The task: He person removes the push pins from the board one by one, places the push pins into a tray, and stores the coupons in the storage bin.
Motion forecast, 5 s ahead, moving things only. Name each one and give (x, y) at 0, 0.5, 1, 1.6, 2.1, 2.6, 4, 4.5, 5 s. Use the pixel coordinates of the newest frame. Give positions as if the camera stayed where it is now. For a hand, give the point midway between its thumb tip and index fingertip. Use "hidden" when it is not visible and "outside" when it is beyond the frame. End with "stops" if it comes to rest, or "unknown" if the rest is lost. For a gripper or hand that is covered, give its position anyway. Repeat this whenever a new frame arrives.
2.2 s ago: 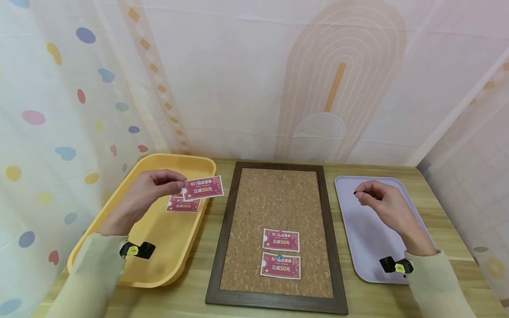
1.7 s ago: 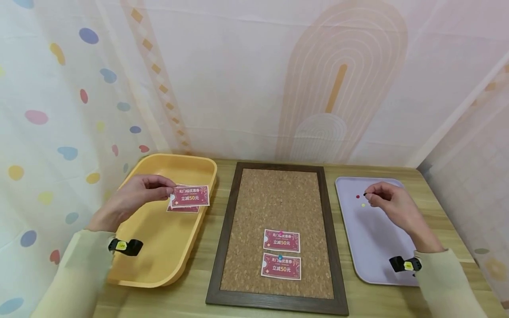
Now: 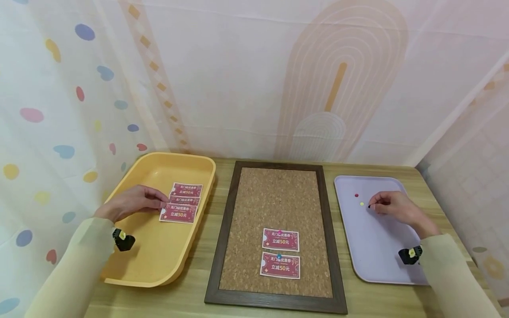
left hand: (157, 205) (159, 206) (157, 205) (153, 183) (172, 183) (198, 195) (249, 229) stops
right hand: (357, 207) (355, 208) (355, 208) (353, 201) (348, 198) (336, 201) (286, 220) (277, 225) (272, 226)

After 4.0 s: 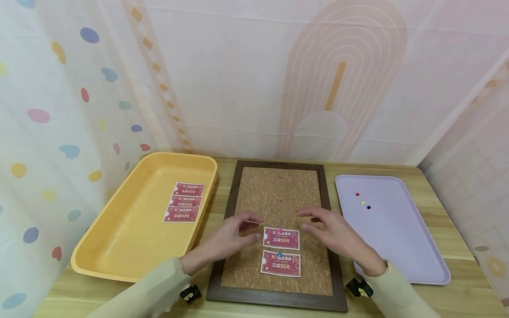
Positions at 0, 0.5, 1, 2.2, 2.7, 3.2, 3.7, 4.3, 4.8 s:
right hand: (286, 219) (278, 224) (273, 225) (271, 228) stops

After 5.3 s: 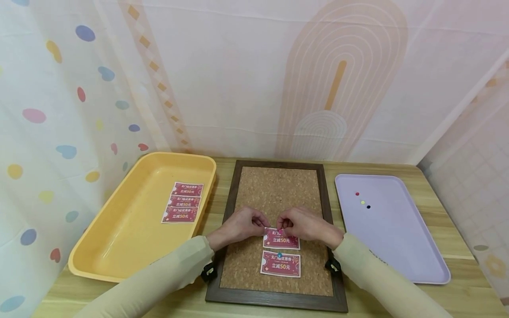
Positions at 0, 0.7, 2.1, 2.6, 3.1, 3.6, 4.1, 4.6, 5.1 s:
pink paper coupon: (282, 238) (282, 238) (275, 230) (263, 224) (247, 214) (222, 205) (201, 203) (186, 203) (176, 209)
pink push pin: (280, 230) (280, 229) (290, 219) (302, 215) (317, 211) (336, 206) (353, 202) (364, 202) (372, 205)
left hand: (256, 229) (256, 229) (249, 220) (237, 212) (220, 203) (194, 195) (174, 192) (159, 194) (150, 201)
right hand: (269, 231) (270, 230) (278, 217) (291, 215) (306, 211) (325, 205) (341, 203) (353, 203) (360, 203)

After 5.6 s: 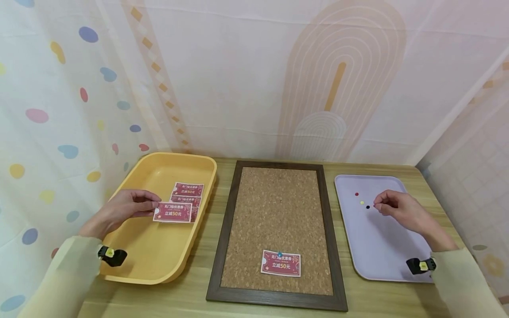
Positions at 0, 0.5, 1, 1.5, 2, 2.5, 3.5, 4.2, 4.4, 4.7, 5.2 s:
left hand: (149, 203) (155, 211) (157, 211) (158, 211) (150, 198) (171, 189) (222, 216) (239, 238) (242, 242) (247, 246) (252, 246)
right hand: (362, 205) (362, 207) (358, 211) (357, 212) (360, 207) (355, 202) (328, 212) (303, 228) (295, 232) (285, 238) (273, 245)

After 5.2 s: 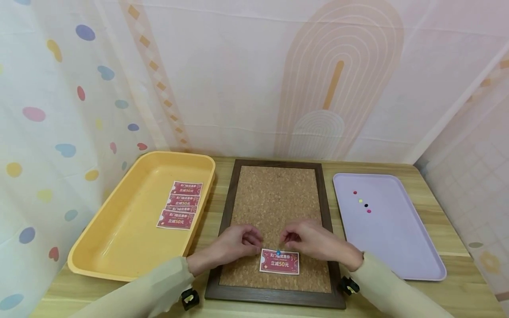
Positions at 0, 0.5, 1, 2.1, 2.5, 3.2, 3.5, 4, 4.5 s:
pink paper coupon: (279, 261) (279, 261) (280, 261) (280, 262) (280, 262) (280, 262) (280, 262) (279, 259) (272, 252)
blue push pin: (278, 253) (278, 253) (278, 253) (278, 254) (278, 254) (278, 254) (279, 253) (283, 246) (293, 234)
right hand: (271, 243) (268, 248) (268, 251) (269, 252) (269, 252) (269, 254) (269, 253) (273, 245) (283, 231)

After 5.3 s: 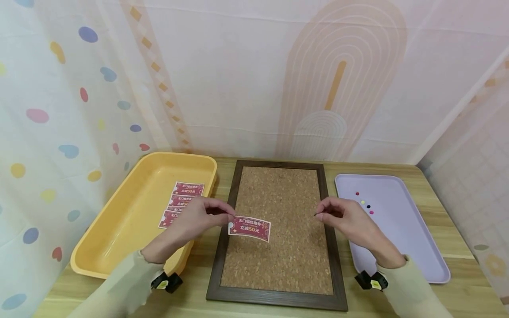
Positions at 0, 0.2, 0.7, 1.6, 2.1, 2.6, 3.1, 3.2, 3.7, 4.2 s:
pink paper coupon: (250, 228) (244, 223) (227, 213) (196, 201) (185, 202) (177, 206) (173, 214) (174, 214) (176, 218) (176, 222)
blue push pin: (315, 216) (320, 213) (332, 208) (355, 200) (363, 200) (371, 202) (373, 206) (374, 207) (374, 212) (374, 216)
left hand: (223, 217) (218, 213) (199, 203) (169, 193) (159, 194) (152, 198) (150, 204) (151, 204) (155, 208) (157, 214)
right hand: (304, 215) (308, 213) (320, 207) (342, 201) (352, 201) (360, 200) (361, 205) (361, 205) (363, 210) (361, 218)

